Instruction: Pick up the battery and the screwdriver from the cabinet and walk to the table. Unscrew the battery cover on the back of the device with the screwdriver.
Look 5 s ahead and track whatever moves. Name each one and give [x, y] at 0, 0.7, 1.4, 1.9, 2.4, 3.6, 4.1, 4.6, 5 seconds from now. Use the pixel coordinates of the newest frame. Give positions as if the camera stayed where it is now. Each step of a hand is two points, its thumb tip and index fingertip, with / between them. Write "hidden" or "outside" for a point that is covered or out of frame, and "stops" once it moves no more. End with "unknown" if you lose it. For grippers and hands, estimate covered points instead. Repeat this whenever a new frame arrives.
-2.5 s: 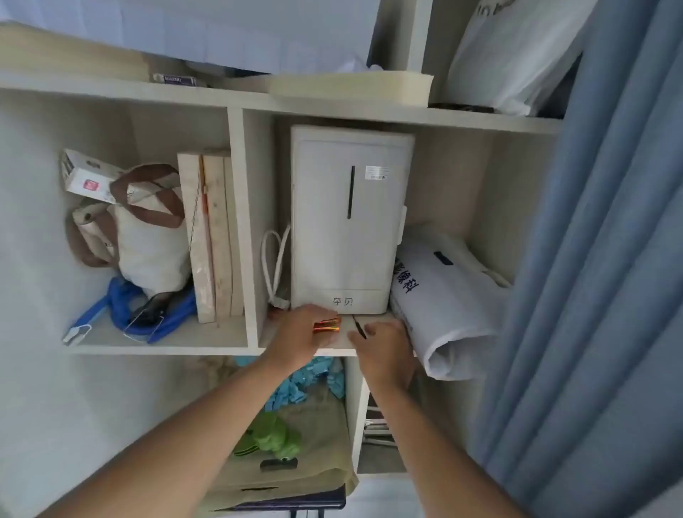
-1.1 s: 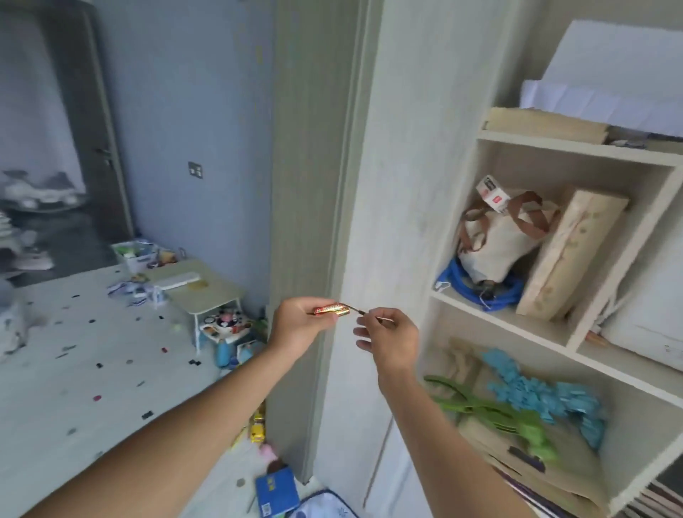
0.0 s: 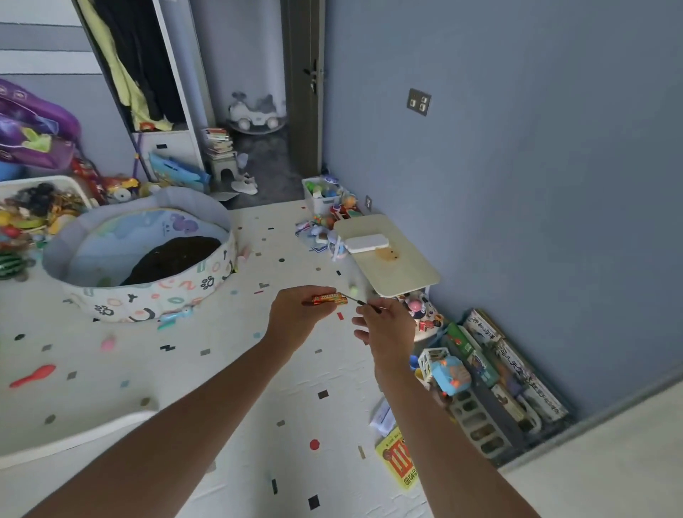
small black-handled screwdriver: [363, 303] [330, 208] [348, 199] [365, 223] [371, 232] stops
red and gold battery: [327, 297] [312, 201] [337, 190] [353, 217] [358, 232] stops
red and gold battery: [331, 302] [312, 198] [337, 186] [354, 216] [358, 230] stops
left hand: [335, 301]/[336, 289] [315, 204]/[317, 202] [338, 192]/[342, 192] [354, 218]/[356, 218] [357, 235]/[361, 234] [357, 237]/[365, 235] [374, 227]/[379, 227] [378, 233]/[382, 233] [377, 232]/[378, 232]
right hand: [363, 311]/[366, 305] [331, 213]/[334, 211] [347, 202]/[350, 201] [365, 225]/[366, 225] [371, 234]/[371, 232] stops

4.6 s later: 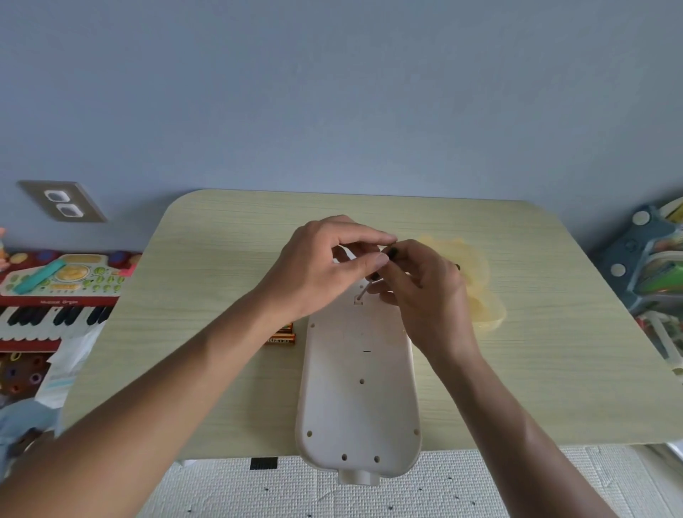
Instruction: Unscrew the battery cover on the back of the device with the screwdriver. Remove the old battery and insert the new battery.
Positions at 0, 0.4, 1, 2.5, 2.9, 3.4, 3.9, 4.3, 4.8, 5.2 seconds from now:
small black-handled screwdriver: [374, 277] [364, 282] [362, 284] [382, 277] [383, 281] [385, 280] [452, 292] [451, 389] stops
white battery cover: [361, 329] [361, 329] [361, 329] [361, 329] [360, 328] [359, 327] [313, 283] [265, 293] stops
left hand: [382, 256]/[394, 239] [386, 257]/[380, 253] [388, 265]/[373, 262] [371, 329]/[359, 295] [376, 325]/[358, 299] [371, 329]/[358, 298] [319, 265]/[318, 247] [271, 278]/[274, 266] [293, 288]/[294, 283] [338, 308]/[351, 309]
right hand: [382, 258]/[374, 260] [364, 267]/[358, 266] [354, 274]/[362, 272] [383, 269]/[378, 274] [382, 275]/[377, 280] [384, 276]/[378, 279] [444, 293]/[445, 287] [441, 379]/[440, 371] [424, 355]/[435, 344] [360, 350]/[354, 332]

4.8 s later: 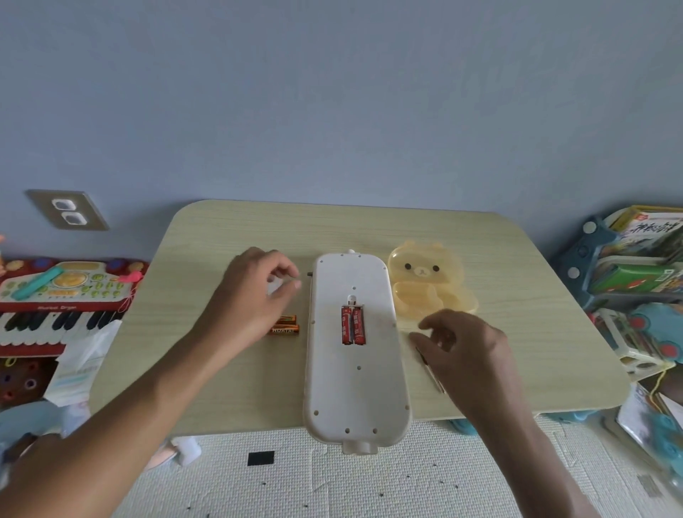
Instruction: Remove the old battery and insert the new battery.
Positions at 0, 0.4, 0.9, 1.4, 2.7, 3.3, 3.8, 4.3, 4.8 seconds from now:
red battery: [347, 325] [347, 325] [347, 324] [353, 326] [432, 302] [448, 288] stops
red battery: [359, 325] [359, 325] [357, 328] [365, 335] [444, 304] [460, 289] stops
yellow bear-face plastic case: [430, 281] [430, 281] [430, 281] [430, 281] [430, 281] [430, 281] [447, 277] [452, 284] [441, 284]
left hand: [298, 284]/[298, 279] [337, 301]/[348, 302] [335, 306]/[348, 304] [358, 313]/[354, 305] [422, 287]/[422, 282] [426, 312]/[399, 223] [424, 312]/[423, 233] [437, 288]/[426, 277] [413, 274]/[412, 249]
right hand: [411, 339]/[420, 330] [358, 334]/[352, 320] [359, 330]/[342, 323] [367, 343]/[355, 335] [426, 298]/[429, 295] [447, 312]/[470, 252] [444, 324]/[484, 252] [458, 295]/[470, 270] [455, 287]/[466, 260]

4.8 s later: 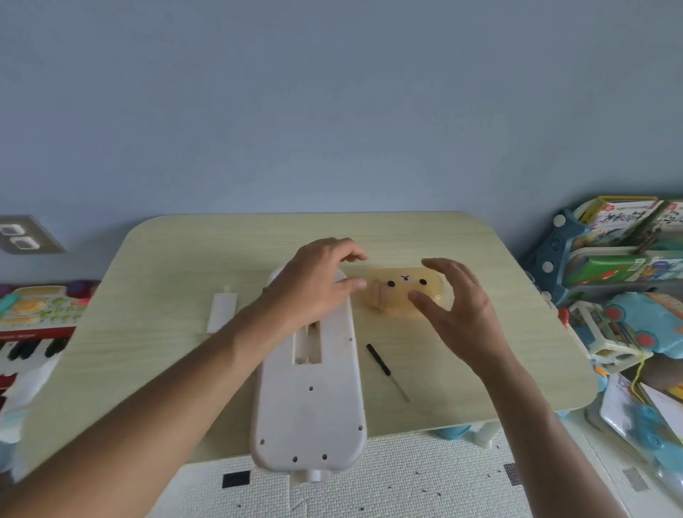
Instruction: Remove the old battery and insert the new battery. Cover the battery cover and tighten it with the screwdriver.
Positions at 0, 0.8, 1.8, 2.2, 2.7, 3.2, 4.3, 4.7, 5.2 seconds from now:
red and gold battery: [217, 338] [204, 341] [215, 338] [233, 322] [310, 342] [314, 347] [311, 344] [311, 344] hidden
red and gold battery: [222, 347] [217, 349] [222, 441] [266, 330] [329, 335] [321, 344] [323, 342] [323, 342] hidden
white battery cover: [222, 312] [222, 312] [222, 312] [222, 312] [222, 312] [222, 312] [230, 306] [229, 303] [315, 338]
left hand: [365, 283]/[365, 257] [210, 348]/[222, 330] [210, 344]/[217, 335] [229, 312]/[236, 304] [310, 322]/[313, 315] [316, 337]/[319, 317] [232, 313]/[243, 273] [237, 301]/[230, 280] [323, 343]/[323, 307]
right hand: [411, 293]/[422, 264] [217, 354]/[215, 336] [213, 461]/[219, 430] [261, 343]/[265, 332] [331, 342]/[325, 331] [333, 352]/[322, 337] [318, 385]/[325, 298] [313, 385]/[325, 299] [319, 387]/[326, 300]

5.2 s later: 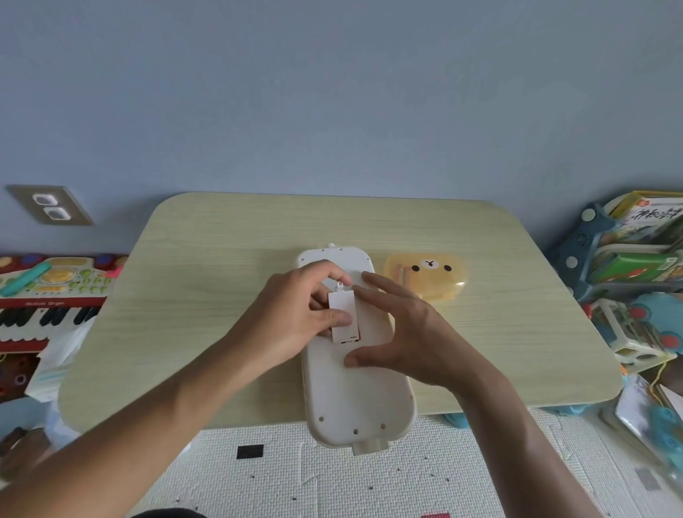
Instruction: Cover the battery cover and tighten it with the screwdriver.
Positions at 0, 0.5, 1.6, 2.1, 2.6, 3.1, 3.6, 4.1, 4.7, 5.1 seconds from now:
small black-handled screwdriver: hidden hidden [411, 357] [416, 336] [349, 259] [342, 265] [353, 259] [342, 270] stops
left hand: [351, 321]/[352, 286] [353, 325]/[356, 288] [359, 355]/[331, 265] [358, 353]/[331, 264] [363, 352]/[331, 263] [363, 350]/[335, 261] [364, 350]/[331, 262] [357, 263]/[341, 226] [361, 251]/[359, 243] [352, 251]/[365, 244]
right hand: [345, 364]/[353, 280] [346, 363]/[348, 279] [398, 334]/[401, 328] [418, 338]/[422, 341] [360, 251]/[349, 244] [353, 258]/[342, 253] [365, 251]/[353, 246] [341, 265]/[348, 266] [337, 267]/[336, 271] [340, 261]/[335, 270]

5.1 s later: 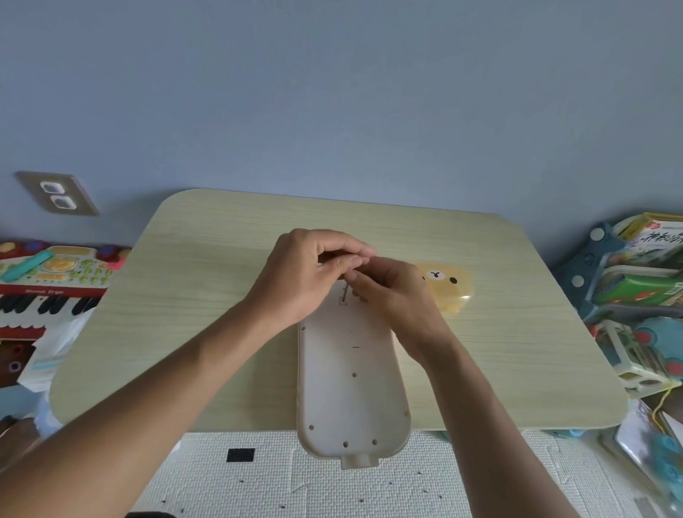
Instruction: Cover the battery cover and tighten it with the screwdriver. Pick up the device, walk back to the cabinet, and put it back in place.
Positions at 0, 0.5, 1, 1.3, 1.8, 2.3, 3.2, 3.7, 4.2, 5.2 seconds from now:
small black-handled screwdriver: [349, 280] [501, 264] [480, 288] [497, 259] outside hidden hidden hidden hidden hidden
red battery: hidden hidden hidden [416, 246] [611, 22] hidden hidden hidden hidden hidden
red battery: hidden hidden hidden [425, 249] [628, 28] hidden hidden hidden hidden hidden
yellow bear-face plastic case: [444, 286] [444, 286] [443, 281] [459, 240] outside hidden hidden hidden hidden hidden
left hand: [358, 258]/[372, 252] [421, 280]/[400, 233] [425, 311]/[407, 265] [431, 273]/[427, 229] outside unknown
right hand: [346, 267]/[339, 276] [477, 259]/[471, 247] [443, 293]/[450, 289] [459, 258]/[472, 245] outside unknown

